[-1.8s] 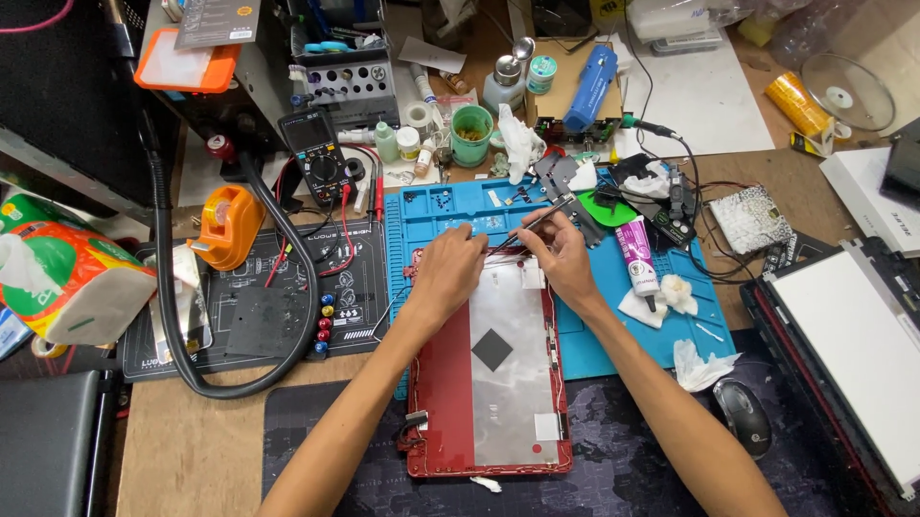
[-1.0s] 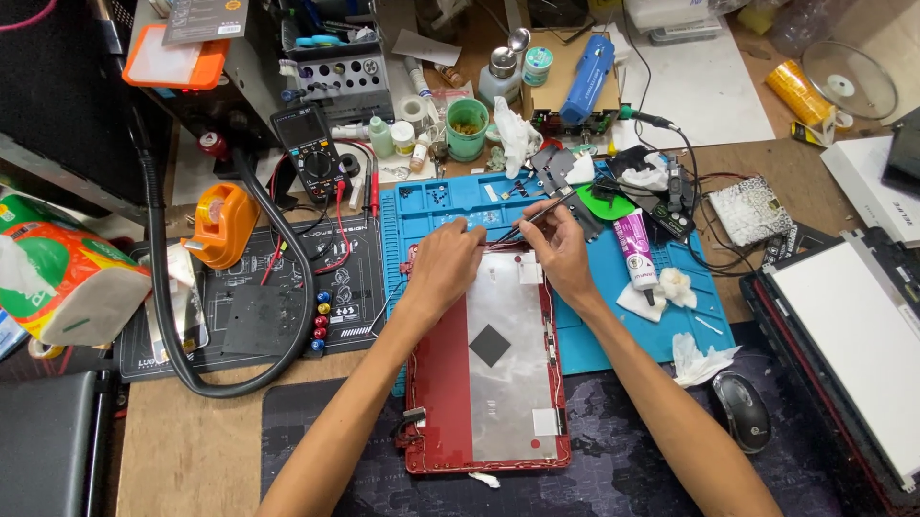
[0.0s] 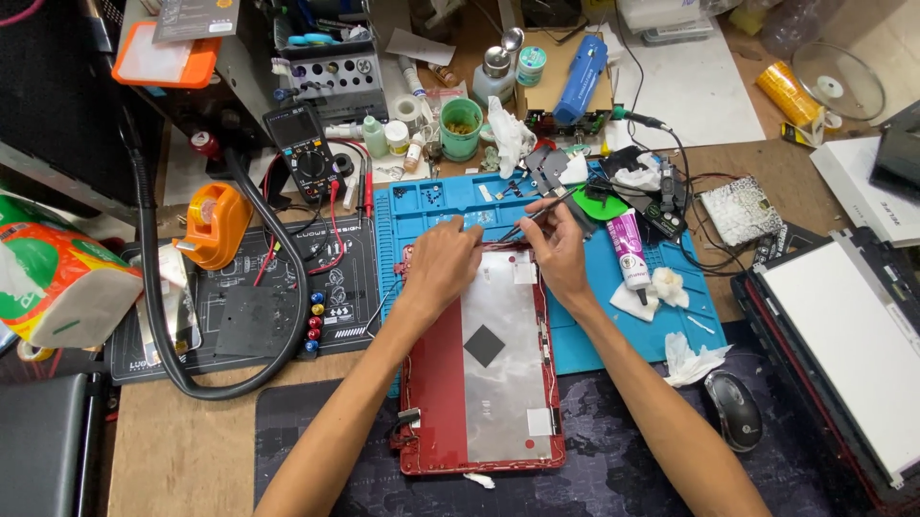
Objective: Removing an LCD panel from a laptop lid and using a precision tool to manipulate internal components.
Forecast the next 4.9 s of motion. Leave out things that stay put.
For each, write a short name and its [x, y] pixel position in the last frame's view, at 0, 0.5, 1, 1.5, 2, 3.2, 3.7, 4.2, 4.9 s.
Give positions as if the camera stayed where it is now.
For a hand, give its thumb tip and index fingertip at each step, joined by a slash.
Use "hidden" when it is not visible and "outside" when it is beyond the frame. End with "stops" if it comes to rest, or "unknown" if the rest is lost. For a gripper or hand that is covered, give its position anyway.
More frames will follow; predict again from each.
metal precision tweezers: [536, 215] [542, 220] [544, 220] [548, 218] [546, 218] [543, 218] [555, 223] [578, 224] [581, 226]
left hand: [478, 251]/[476, 247] [485, 259]/[490, 245] [486, 259]/[495, 246] [484, 259]/[495, 246] [484, 261]/[496, 247] [486, 258]/[499, 244] [485, 259]/[499, 244] [493, 256]/[504, 242] [504, 256]/[512, 236]
right hand: [524, 221]/[526, 212] [528, 224]/[528, 214] [532, 222]/[532, 210] [533, 218]/[535, 206] [532, 218]/[534, 206] [531, 219]/[534, 206] [546, 221]/[550, 210] [574, 222]/[579, 212] [573, 224]/[577, 214]

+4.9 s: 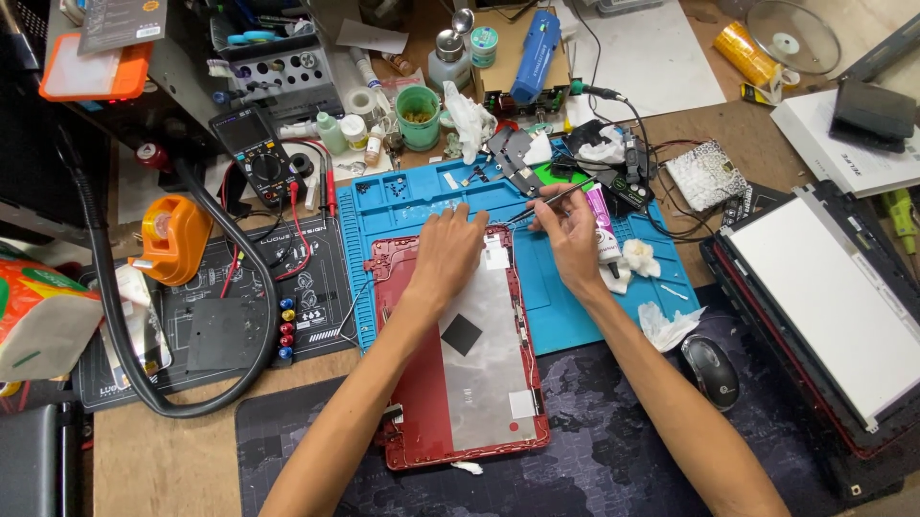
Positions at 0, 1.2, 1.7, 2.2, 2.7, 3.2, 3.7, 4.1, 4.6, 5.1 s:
red laptop lid with silver foil lining: [457, 349] [457, 349] [457, 349] [457, 349] [458, 349] [457, 365] [438, 368] [420, 292] [399, 269] [420, 287]
metal precision tweezers: [546, 203] [549, 204] [545, 206] [551, 197] [551, 205] [552, 206] [562, 233] [552, 213] [548, 213] [515, 185]
left hand: [476, 241]/[482, 219] [487, 237]/[496, 223] [482, 239]/[493, 225] [472, 241]/[478, 223] [464, 259]/[445, 224] [450, 264]/[437, 250] [395, 266]/[391, 262] [307, 270]/[313, 265] [297, 304]/[300, 304] [348, 365]/[354, 353]
right hand: [538, 202]/[541, 191] [537, 205]/[541, 196] [531, 208]/[534, 197] [542, 200]/[546, 190] [546, 199]/[550, 189] [550, 198]/[548, 190] [552, 194]/[534, 199] [551, 211]/[539, 219] [513, 230]/[514, 214] [501, 202]/[497, 198]

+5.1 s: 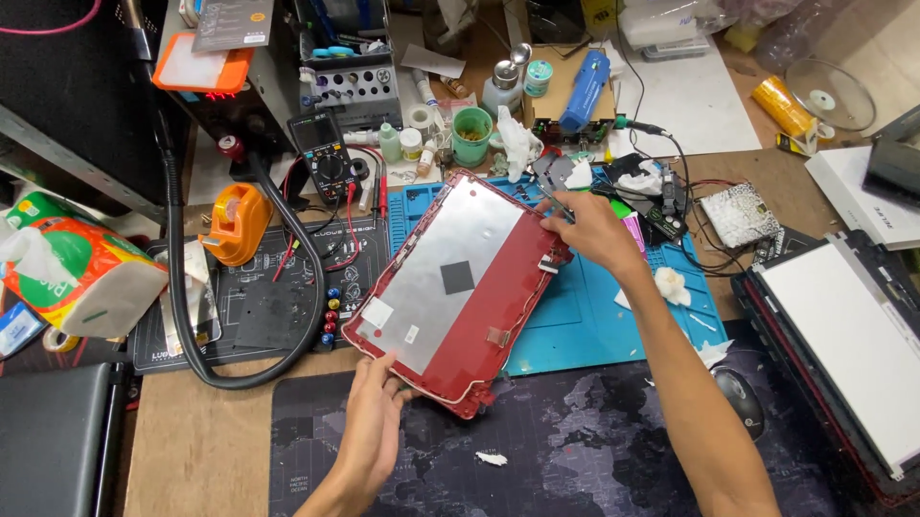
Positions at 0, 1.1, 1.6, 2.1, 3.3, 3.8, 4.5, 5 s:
red laptop lid with silver foil lining: [460, 292] [455, 314] stops
metal precision tweezers: [558, 205] [464, 187] [507, 179] [548, 222] [557, 265] stops
left hand: [391, 355]/[395, 345] [473, 429]/[504, 442] [450, 312]/[471, 307] [485, 277]/[487, 267] [519, 310]/[503, 299] stops
right hand: [543, 220]/[539, 216] [466, 196]/[456, 195] [499, 186]/[496, 175] [541, 220]/[551, 212] [548, 264]/[550, 258] stops

